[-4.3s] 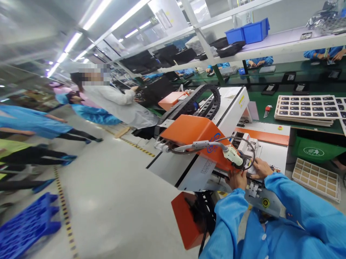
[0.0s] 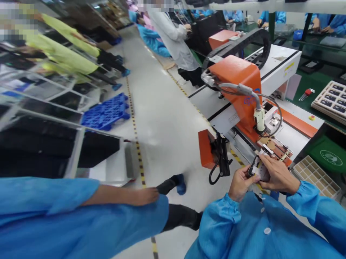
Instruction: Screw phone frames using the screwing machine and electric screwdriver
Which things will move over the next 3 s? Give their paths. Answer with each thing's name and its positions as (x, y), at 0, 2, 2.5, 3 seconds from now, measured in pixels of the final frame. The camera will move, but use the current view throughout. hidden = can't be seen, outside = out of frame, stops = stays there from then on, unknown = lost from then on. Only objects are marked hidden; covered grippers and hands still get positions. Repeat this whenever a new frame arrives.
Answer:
phone frame with white battery label: (258, 170) hidden (128, 100) (169, 70)

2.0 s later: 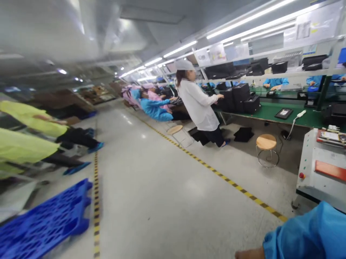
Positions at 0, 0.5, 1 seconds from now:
phone frame with white battery label: hidden (217, 195) (246, 133)

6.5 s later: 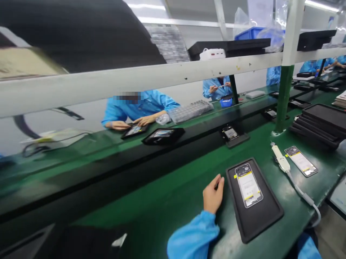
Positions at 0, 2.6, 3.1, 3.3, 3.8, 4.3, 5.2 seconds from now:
phone frame with yellow tab: hidden outside outside (325, 200) (238, 215) (215, 218) (219, 216)

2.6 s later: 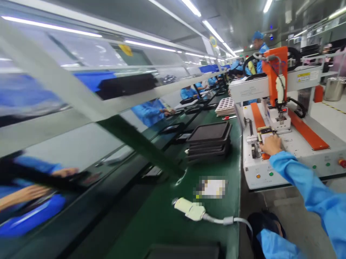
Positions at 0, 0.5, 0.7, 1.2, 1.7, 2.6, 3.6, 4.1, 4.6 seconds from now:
phone frame with yellow tab: (269, 138) (249, 184) (234, 219) outside outside outside outside outside outside
phone frame with yellow tab: outside outside outside outside outside outside outside outside (210, 131)

